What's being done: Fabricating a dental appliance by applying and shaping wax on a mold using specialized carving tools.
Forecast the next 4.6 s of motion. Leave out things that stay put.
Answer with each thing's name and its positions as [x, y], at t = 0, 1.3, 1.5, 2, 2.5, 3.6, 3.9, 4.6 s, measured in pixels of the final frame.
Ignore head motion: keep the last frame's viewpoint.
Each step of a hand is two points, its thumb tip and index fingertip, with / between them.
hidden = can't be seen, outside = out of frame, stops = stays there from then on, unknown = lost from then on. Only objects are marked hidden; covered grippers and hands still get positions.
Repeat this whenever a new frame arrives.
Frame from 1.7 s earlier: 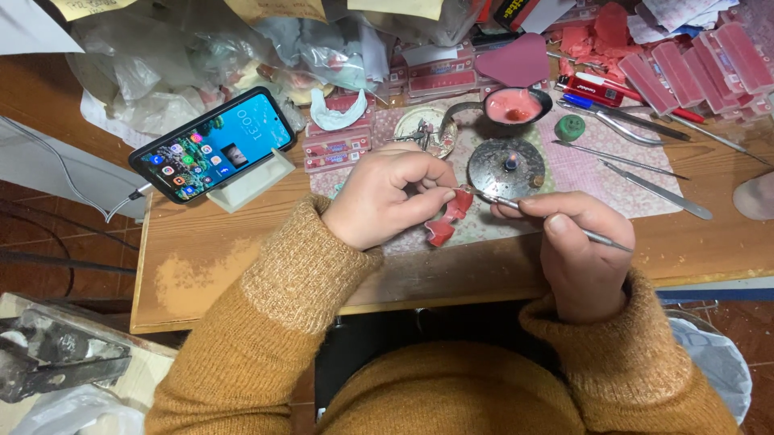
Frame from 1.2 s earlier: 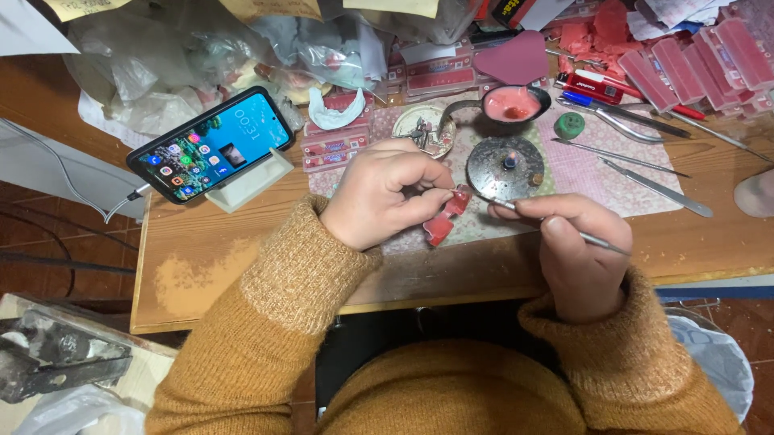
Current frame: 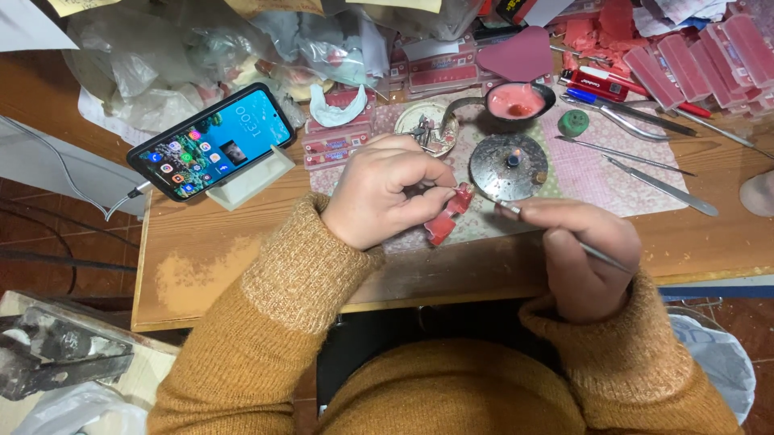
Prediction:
red and pink wax denture base: [449, 215] [450, 192] [446, 190] [452, 199] [462, 180] [461, 186] [461, 186] [454, 174]
metal wax carving tool: [556, 231] [615, 145] [611, 152] [493, 208] [538, 197] [589, 181] stops
left hand: [445, 190]/[444, 184] [441, 175]/[440, 168] [438, 172]/[439, 169] [444, 183]/[442, 183] [446, 201]/[452, 180] [429, 183]/[446, 159] [429, 181]/[446, 157] [423, 176]/[438, 154]
right hand: [555, 232]/[532, 216] [597, 137]/[584, 125] [595, 144]/[583, 137] [445, 234]/[477, 223] [485, 217]/[516, 186] [591, 167]/[569, 163] stops

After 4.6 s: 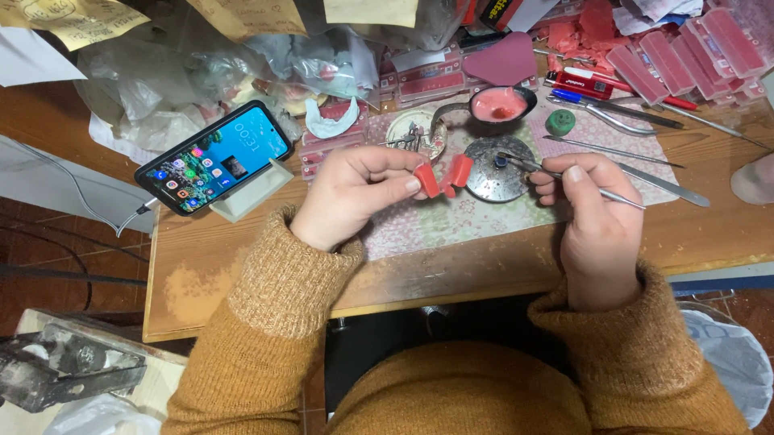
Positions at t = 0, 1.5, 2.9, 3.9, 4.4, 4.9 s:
red and pink wax denture base: [441, 180] [447, 185] [458, 201] stops
metal wax carving tool: [571, 181] [568, 184] [535, 224] stops
left hand: [411, 184]/[425, 162] [426, 210]/[430, 180] [434, 218]/[444, 196] stops
right hand: [573, 169]/[553, 166] [566, 173]/[548, 170] [544, 224]/[520, 224] [546, 222]/[521, 227] stops

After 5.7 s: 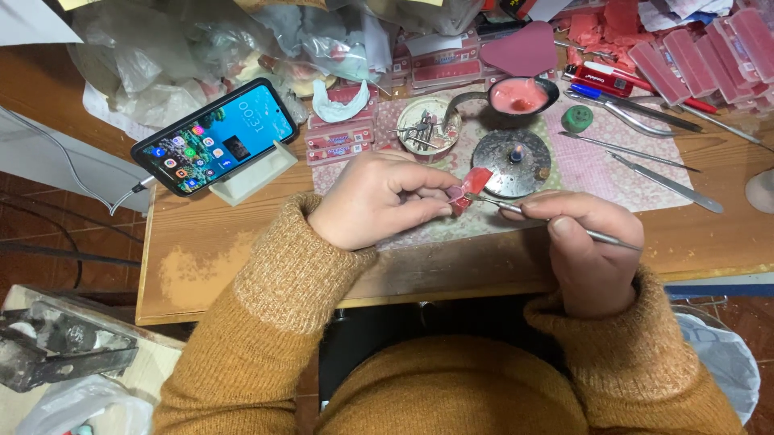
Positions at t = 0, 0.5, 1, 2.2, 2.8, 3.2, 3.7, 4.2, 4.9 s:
red and pink wax denture base: [468, 191] [471, 187] [471, 186] [469, 194] [469, 196] [466, 191] [464, 184] [460, 201] [469, 172]
metal wax carving tool: [553, 222] [631, 135] [632, 124] [566, 198] [555, 197] [601, 171] [647, 109] [525, 207] [524, 200]
left hand: [446, 209]/[453, 183] [444, 199]/[453, 172] [440, 190]/[452, 160] [442, 199]/[454, 174] [443, 201]/[454, 176] [441, 202]/[453, 175] [436, 184]/[451, 159] [433, 182]/[456, 163] [456, 212]/[455, 187]
right hand: [556, 224]/[531, 220] [633, 125]/[613, 119] [613, 121]/[603, 107] [577, 196]/[543, 193] [573, 192]/[535, 196] [614, 166]/[572, 166] [630, 100]/[609, 91] [493, 225]/[503, 209] [483, 210]/[512, 191]

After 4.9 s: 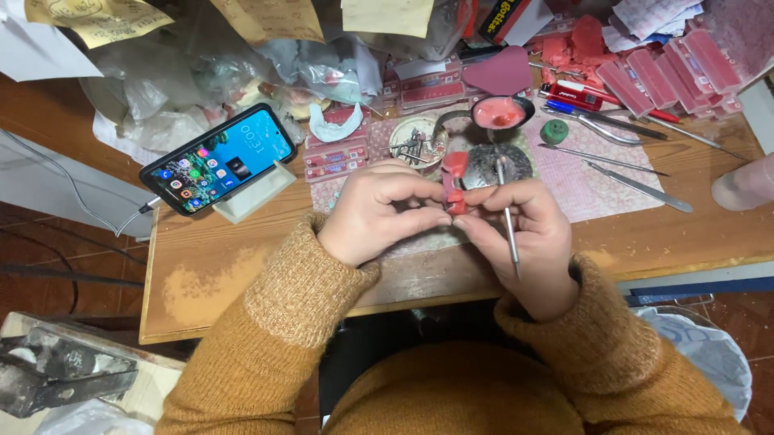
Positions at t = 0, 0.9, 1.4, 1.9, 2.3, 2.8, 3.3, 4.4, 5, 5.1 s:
red and pink wax denture base: [453, 184] [441, 180] [432, 192] [429, 222] [429, 219] [434, 186] [430, 177] [428, 166] [446, 217] [454, 221]
metal wax carving tool: [505, 208] [485, 203] [473, 209] [467, 214] [477, 219] [548, 77] [587, 160] [571, 176] [550, 193] [544, 199]
left hand: [444, 221]/[441, 197] [437, 209]/[429, 191] [436, 217]/[428, 201] [436, 234]/[431, 219] [434, 231]/[430, 214] [423, 213]/[424, 199] [418, 203]/[423, 187] [416, 198]/[425, 173] [424, 240]/[446, 223] [430, 246]/[454, 232]
right hand: [469, 219]/[494, 200] [446, 212]/[474, 207] [449, 217]/[461, 208] [445, 241]/[455, 219] [452, 243]/[458, 223] [522, 106]/[544, 77] [570, 160]/[565, 142] [563, 165]/[547, 161] [501, 232]/[524, 199] [482, 240]/[523, 210]

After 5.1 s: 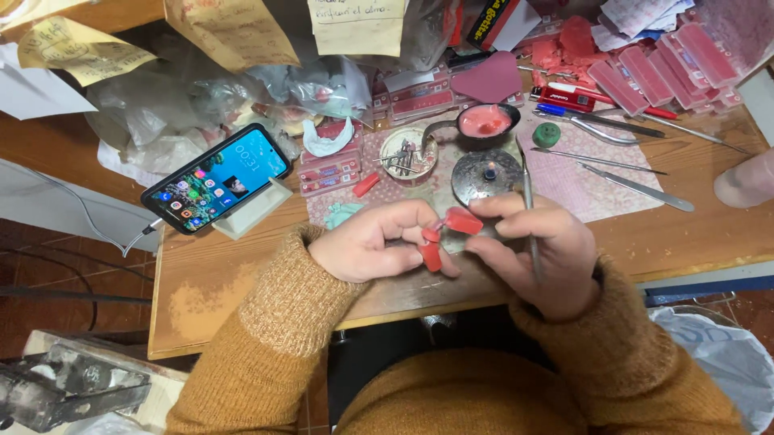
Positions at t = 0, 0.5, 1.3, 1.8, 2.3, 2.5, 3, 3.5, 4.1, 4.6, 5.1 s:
red and pink wax denture base: [443, 233] [438, 209] [410, 162] [426, 175] [432, 181] [434, 182] [437, 185] [436, 187] stops
metal wax carving tool: [530, 208] [537, 197] [555, 193] [557, 194] [559, 195] [559, 195] [558, 197] [555, 197] [521, 232] [516, 233] [522, 233]
left hand: [421, 258]/[444, 243] [425, 236]/[440, 217] [401, 192]/[405, 161] [416, 206]/[423, 180] [421, 214]/[428, 189] [422, 213]/[429, 188] [424, 216]/[433, 191] [424, 216]/[433, 192] [431, 223]/[431, 202] [432, 226]/[437, 204] [429, 220]/[432, 198]
right hand: [471, 251]/[509, 220] [493, 223]/[505, 196] [553, 179]/[530, 176] [555, 182]/[535, 178] [552, 186]/[536, 179] [553, 187]/[537, 179] [552, 186]/[536, 182] [550, 188]/[534, 182] [522, 233]/[498, 225] [515, 235]/[492, 225] [528, 237]/[504, 234]

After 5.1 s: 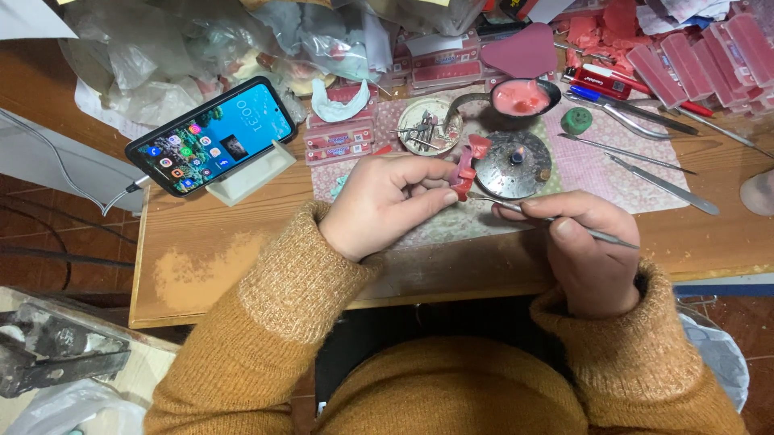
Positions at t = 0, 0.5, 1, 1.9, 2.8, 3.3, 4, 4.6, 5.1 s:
red and pink wax denture base: [467, 168] [473, 175] [477, 179] [479, 181] [476, 178] [473, 176] stops

